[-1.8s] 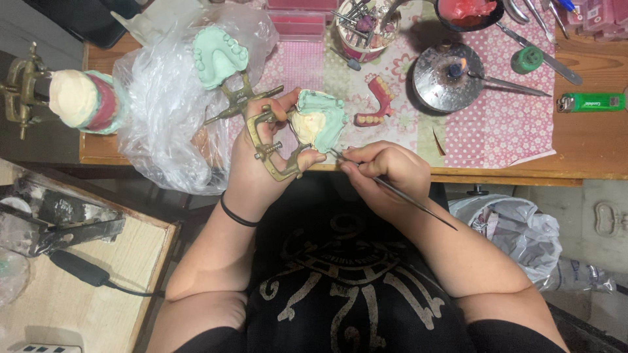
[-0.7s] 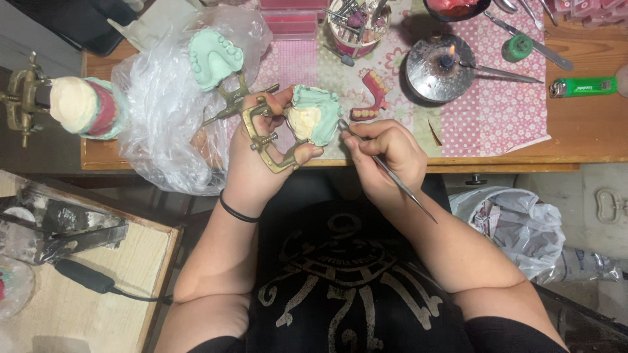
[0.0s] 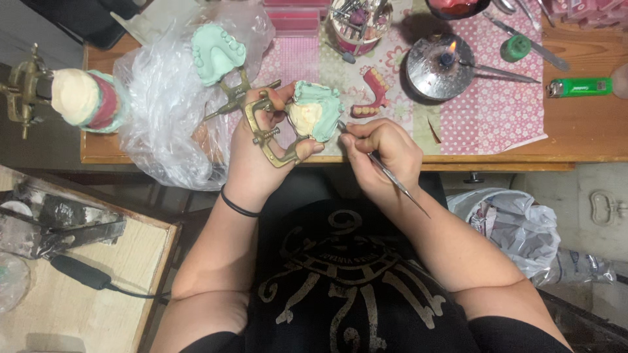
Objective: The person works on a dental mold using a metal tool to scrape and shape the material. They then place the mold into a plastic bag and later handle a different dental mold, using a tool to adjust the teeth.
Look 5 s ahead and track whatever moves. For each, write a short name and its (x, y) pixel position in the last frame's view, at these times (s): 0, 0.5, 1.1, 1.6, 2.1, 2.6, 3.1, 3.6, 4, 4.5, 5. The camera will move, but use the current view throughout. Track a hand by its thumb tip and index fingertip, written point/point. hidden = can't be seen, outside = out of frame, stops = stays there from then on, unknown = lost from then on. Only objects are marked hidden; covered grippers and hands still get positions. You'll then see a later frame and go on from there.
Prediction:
left hand: (323, 145)/(294, 87) (322, 147)/(288, 99) (323, 147)/(279, 113) (320, 152)/(283, 122) (326, 153)/(286, 123) (326, 152)/(285, 120) stops

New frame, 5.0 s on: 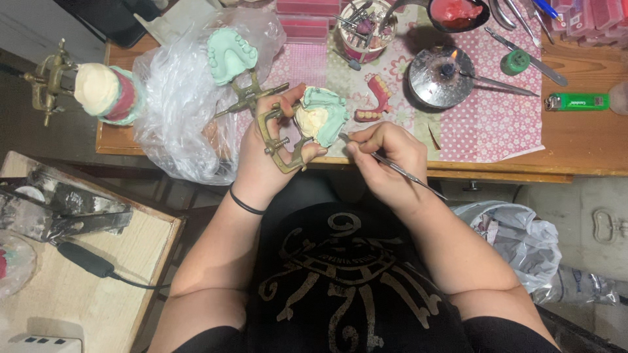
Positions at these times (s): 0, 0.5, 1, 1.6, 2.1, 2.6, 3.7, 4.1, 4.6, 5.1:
long metal wax knife: (394, 167) (421, 161) (564, 105) (539, 86) (539, 86) (539, 86) (539, 86) (539, 86) (537, 89) (447, 156)
lower green dental cast on brass articulator frame: (306, 122) (291, 113) (291, 98) (289, 96) (291, 98) (289, 96) (322, 123) (324, 115) (327, 115) (322, 113)
left hand: (329, 149)/(290, 115) (317, 138)/(266, 105) (315, 125)/(264, 95) (313, 124)/(263, 95) (308, 125)/(264, 97) (310, 127)/(263, 93) (316, 162)/(306, 94) (302, 118)/(296, 69) (313, 110)/(307, 79) (309, 99)/(304, 81)
right hand: (350, 144)/(363, 151) (367, 144)/(384, 148) (529, 118)/(540, 113) (470, 136)/(466, 127) (321, 161)/(320, 133) (343, 172)/(347, 175) (573, 252)/(566, 243) (546, 181)/(543, 178) (544, 120)/(565, 111) (413, 148)/(423, 151)

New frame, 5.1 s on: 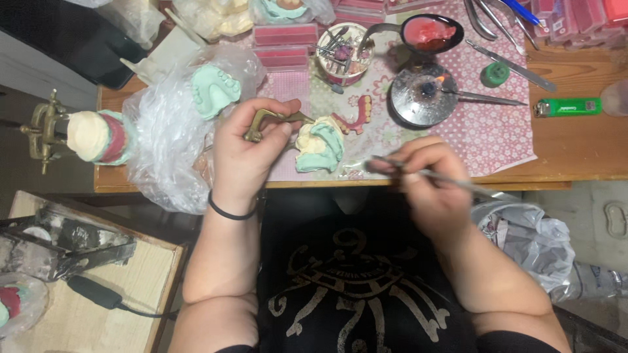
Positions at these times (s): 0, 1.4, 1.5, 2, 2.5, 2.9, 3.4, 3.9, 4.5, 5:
long metal wax knife: (434, 176) (400, 196) (405, 192) (405, 195) (409, 193) (413, 194) (410, 192) (411, 180) (438, 165) (561, 107)
lower green dental cast on brass articulator frame: (306, 140) (310, 137) (310, 136) (311, 136) (311, 136) (311, 137) (312, 140) (319, 147) (281, 131) (280, 127)
left hand: (292, 128)/(286, 111) (288, 122)/(283, 114) (287, 122)/(282, 114) (286, 120)/(280, 113) (286, 119)/(280, 110) (287, 121)/(281, 112) (288, 125)/(282, 118) (309, 134)/(306, 125) (260, 118)/(252, 111) (261, 107)/(257, 97)
right hand: (399, 169)/(409, 172) (353, 174)/(365, 181) (352, 173)/(365, 179) (356, 167)/(368, 177) (357, 167)/(370, 178) (364, 165)/(377, 176) (364, 168)/(378, 175) (361, 150)/(377, 158) (388, 160)/(397, 161) (535, 115)/(541, 110)

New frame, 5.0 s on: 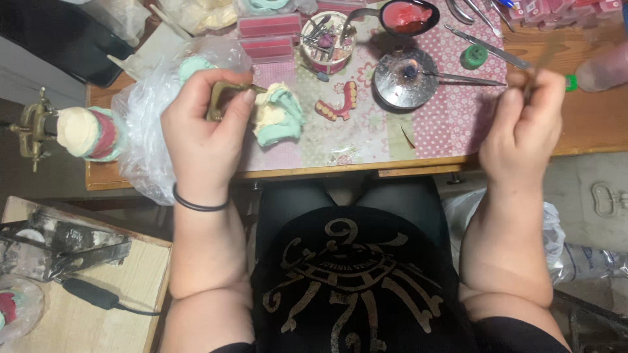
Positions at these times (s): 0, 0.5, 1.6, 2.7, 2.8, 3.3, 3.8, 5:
long metal wax knife: (535, 78) (483, 64) stops
lower green dental cast on brass articulator frame: (267, 111) (273, 94) (260, 80) (260, 80) (260, 80) (279, 104) (285, 121) (310, 147)
upper green dental cast on brass articulator arm: (196, 67) (196, 67) (196, 67) (196, 67) (196, 67) (196, 67) (196, 67) (117, 87)
pink wax partial denture: (343, 105) (343, 105) (344, 103) (286, 92) (286, 93) (297, 116) (304, 126) (316, 169)
left hand: (247, 91)/(243, 81) (276, 59)/(265, 40) (337, 113)/(327, 109) (287, 125)/(280, 104) (288, 120)/(281, 104) (293, 145)/(286, 128) (304, 164)/(288, 132) (144, 79)/(121, 52)
right hand: (513, 90)/(517, 84) (465, 115)/(453, 103) (382, 174)/(381, 168) (314, 108)/(286, 82) (317, 106)/(287, 82) (292, 156)/(300, 75) (299, 142)/(306, 71) (328, 86)/(315, 106)

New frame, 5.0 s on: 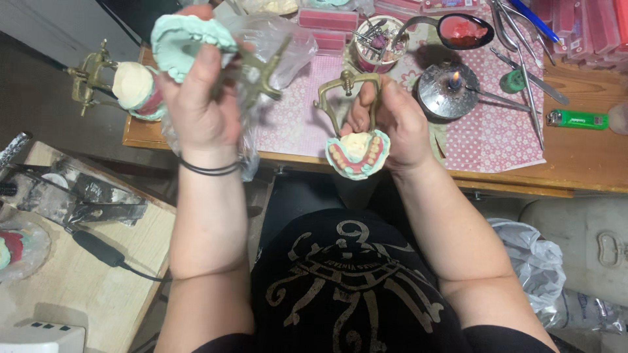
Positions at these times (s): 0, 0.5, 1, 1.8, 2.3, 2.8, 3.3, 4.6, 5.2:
lower green dental cast on brass articulator frame: (355, 140) (361, 157) (356, 159) (348, 131) (339, 138) (223, 97) (329, 137) (314, 129) (314, 129)
upper green dental cast on brass articulator arm: (201, 51) (334, 72) (333, 74) (323, 109) (330, 111) (183, 75) (324, 117) (325, 124) (325, 124)
pink wax partial denture: (356, 163) (363, 178) (358, 179) (350, 109) (336, 128) (205, 72) hidden hidden hidden
clear crumpled plastic bag: (250, 83) (250, 83) (250, 83) (250, 83) (250, 83) (250, 83) (250, 83) (164, 162) (175, 151)
white handwritten paper note: hidden hidden hidden hidden hidden hidden hidden (202, 152) (189, 162)
left hand: (224, 49)/(208, 21) (304, 66)/(358, 47) (293, 46)/(352, 52) (327, 121)/(337, 77) (346, 161)/(340, 75) (238, 147)/(157, 42) (343, 146)/(329, 101) (103, 175)/(96, 165) (162, 193)/(136, 172)
right hand: (383, 86)/(366, 104) (396, 87)/(361, 104) (390, 91)/(353, 103) (355, 148)/(349, 103) (359, 154)/(352, 103) (291, 173)/(319, 98) (329, 173)/(344, 149) (216, 170)/(223, 166) (215, 152)/(202, 133)

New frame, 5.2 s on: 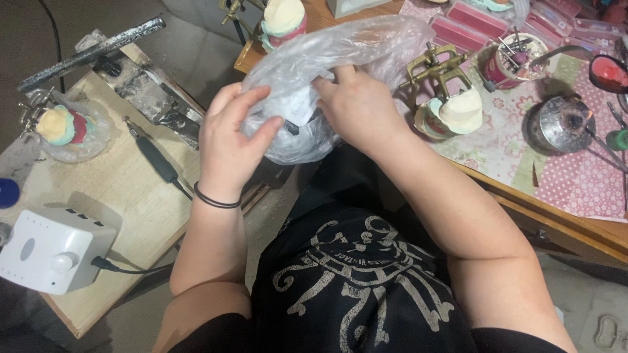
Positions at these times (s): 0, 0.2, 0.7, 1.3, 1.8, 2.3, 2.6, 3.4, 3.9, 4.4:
lower green dental cast on brass articulator frame: (437, 113) (437, 113) (437, 113) (437, 113) (452, 105) (412, 124) hidden hidden (392, 79) (401, 67)
upper green dental cast on brass articulator arm: (459, 111) (459, 111) (459, 111) (459, 111) (482, 108) (444, 100) (436, 76) (418, 29) (399, 54) (412, 54)
pink wax partial denture: hidden hidden (442, 124) hidden hidden (420, 124) hidden hidden hidden hidden
clear crumpled plastic bag: (314, 83) (325, 75) (301, 91) (324, 57) (358, 52) (429, 65) (433, 44) (402, 80) (415, 79) (430, 79)
white handwritten paper note: (297, 103) (297, 101) (321, 120) (478, 145) (494, 145) (516, 144) (516, 144) (516, 144) (516, 144) (505, 140)
left hand: (278, 120)/(264, 91) (288, 133)/(270, 78) (227, 117)/(234, 63) (261, 79)/(232, 17) (279, 67)/outside (332, 111)/(403, 75) (423, 120)/(464, 123) (341, 144)/(339, 129) (381, 122)/(370, 103) (336, 31)/outside
right hand: (322, 103)/(319, 80) (322, 103)/(308, 84) (340, 113)/(305, 101) (456, 164)/(496, 115) (442, 129)/(498, 76) (409, 148)/(437, 72) (372, 124)/(390, 81) (381, 73)/(409, 74) (379, 110)/(407, 86) (480, 172)/(470, 159)

